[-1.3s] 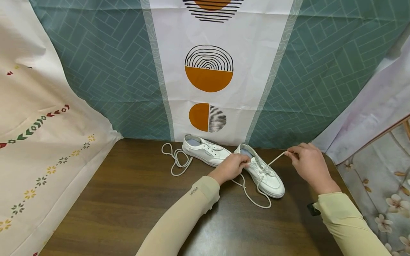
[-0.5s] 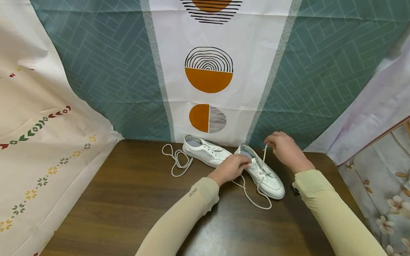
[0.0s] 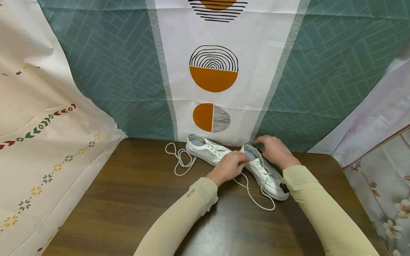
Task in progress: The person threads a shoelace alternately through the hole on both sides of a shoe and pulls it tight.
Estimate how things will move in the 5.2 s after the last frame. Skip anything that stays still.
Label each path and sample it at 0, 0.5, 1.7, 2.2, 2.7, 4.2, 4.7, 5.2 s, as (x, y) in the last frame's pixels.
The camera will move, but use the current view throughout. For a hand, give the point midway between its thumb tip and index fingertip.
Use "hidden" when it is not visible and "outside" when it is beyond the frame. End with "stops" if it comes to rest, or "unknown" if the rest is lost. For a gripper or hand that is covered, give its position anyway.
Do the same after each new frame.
white shoelace: (265, 169) (263, 183) (267, 168) (273, 171) hidden (272, 168) stops
left hand: (248, 162) (240, 161) (235, 157) (247, 154) (264, 160) (263, 169) stops
right hand: (257, 146) (259, 157) (245, 197) (289, 147) unknown

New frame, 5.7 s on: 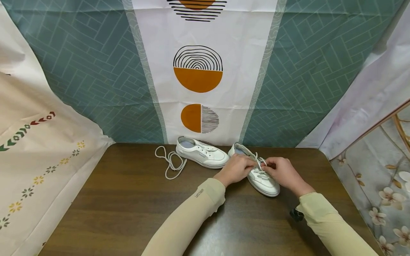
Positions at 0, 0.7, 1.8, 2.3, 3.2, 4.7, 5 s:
white shoelace: (261, 164) (262, 164) (269, 164) (268, 164) (264, 166) (256, 165) (257, 165)
right hand: (260, 168) (260, 167) (270, 181) stops

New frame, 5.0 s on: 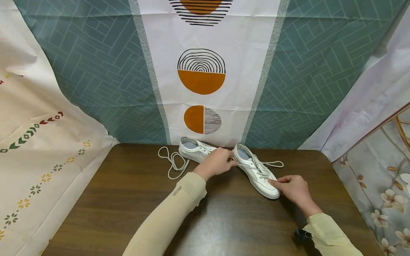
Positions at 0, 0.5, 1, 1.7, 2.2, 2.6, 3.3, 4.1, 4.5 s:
white shoelace: (258, 166) (256, 165) (259, 168) (256, 167) (257, 168) (256, 168) (243, 148) (253, 160) (250, 160)
left hand: (234, 161) (222, 148) (229, 156) (230, 155) (226, 150) (224, 149) (231, 127) (222, 135) (218, 124)
right hand: (271, 183) (271, 182) (268, 169) (260, 165) (262, 171) (262, 172) (247, 164) (263, 152) (256, 163)

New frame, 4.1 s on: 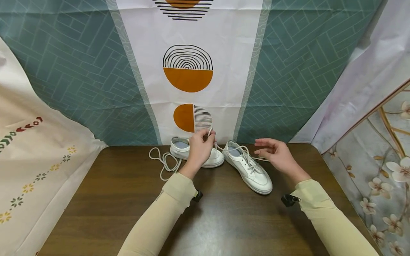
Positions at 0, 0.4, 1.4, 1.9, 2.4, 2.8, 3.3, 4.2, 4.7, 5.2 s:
white shoelace: (245, 156) (241, 157) (231, 155) (242, 157) (246, 152) (248, 152) (246, 154) (255, 146) (252, 149) (252, 150)
left hand: (212, 133) (208, 122) (199, 118) (199, 120) (195, 121) (201, 121) (228, 129) (220, 135) (230, 144) (239, 149)
right hand: (254, 148) (249, 160) (240, 149) (244, 153) (245, 139) (251, 136) (239, 143) (270, 135) (266, 142) (266, 141)

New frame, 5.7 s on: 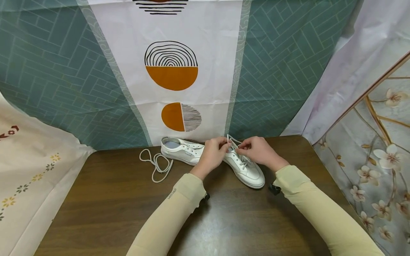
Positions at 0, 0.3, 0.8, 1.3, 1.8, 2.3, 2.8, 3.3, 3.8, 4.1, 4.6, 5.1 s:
white shoelace: (236, 147) (235, 147) (235, 145) (248, 136) (240, 147) (243, 139) (247, 143) (239, 148) (238, 151) stops
left hand: (229, 144) (227, 147) (220, 138) (215, 137) (218, 128) (234, 129) (226, 136) (229, 150) (231, 158) (232, 160) stops
right hand: (237, 150) (235, 151) (235, 163) (260, 118) (237, 141) (238, 115) (253, 134) (239, 146) (238, 151) (237, 158) stops

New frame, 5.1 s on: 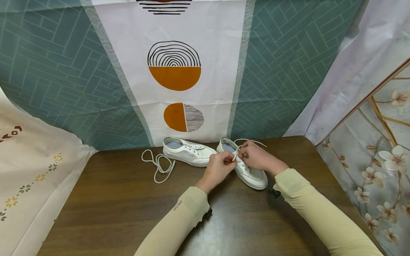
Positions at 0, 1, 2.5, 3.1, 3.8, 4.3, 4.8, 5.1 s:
white shoelace: (238, 151) (239, 154) (240, 156) (248, 152) stops
left hand: (234, 162) (236, 163) (232, 158) (232, 159) (232, 159) (238, 156) (244, 155) (248, 158)
right hand: (239, 159) (240, 159) (238, 162) (249, 144) (252, 152) (244, 144) (239, 141) (239, 137)

